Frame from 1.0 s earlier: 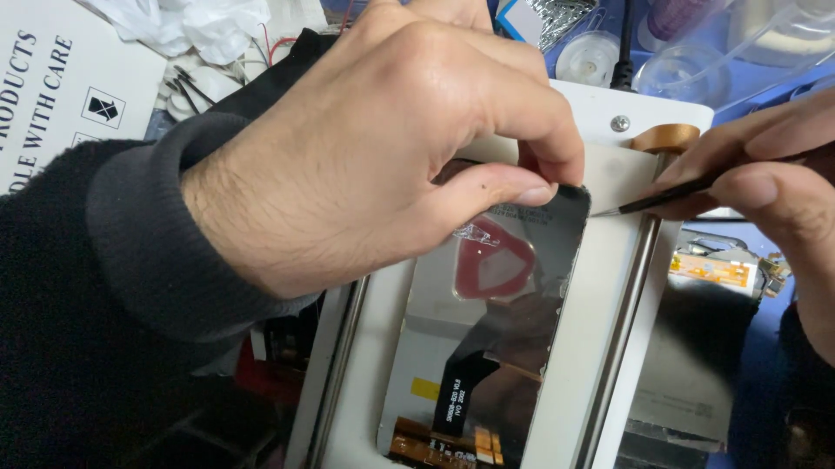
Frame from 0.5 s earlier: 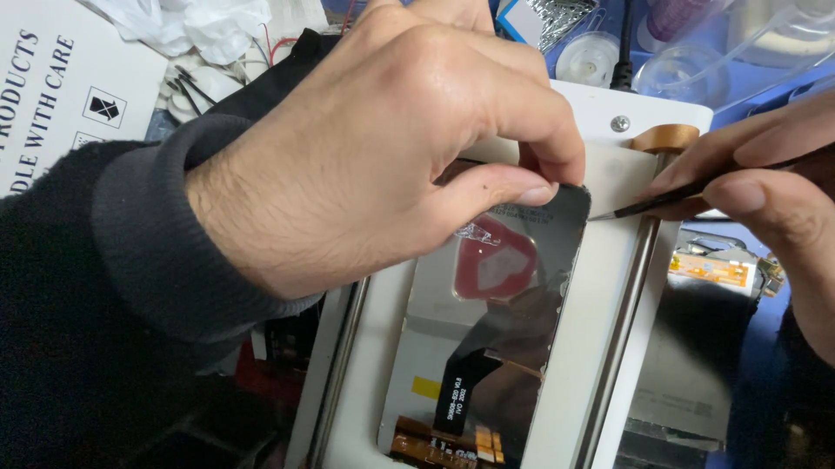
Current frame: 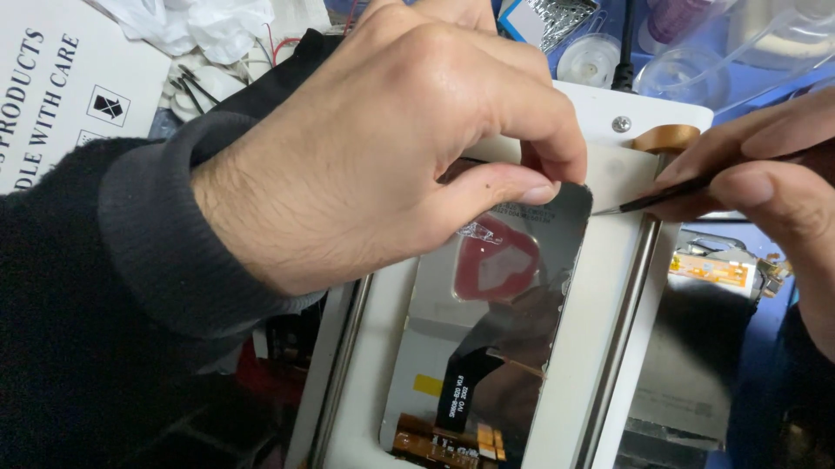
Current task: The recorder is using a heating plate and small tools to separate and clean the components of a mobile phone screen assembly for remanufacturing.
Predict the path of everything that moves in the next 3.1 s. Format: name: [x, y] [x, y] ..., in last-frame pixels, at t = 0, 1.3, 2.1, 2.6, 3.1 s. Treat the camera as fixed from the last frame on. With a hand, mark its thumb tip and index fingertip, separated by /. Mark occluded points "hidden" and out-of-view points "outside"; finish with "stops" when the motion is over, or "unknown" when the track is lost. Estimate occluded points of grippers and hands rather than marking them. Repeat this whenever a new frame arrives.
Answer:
black tweezers: [698, 185] [699, 180] [702, 171] stops
right hand: [747, 163]/[719, 153] [739, 166]/[704, 157] [737, 149]/[699, 148] [740, 145]/[707, 138] [729, 148]/[689, 152]

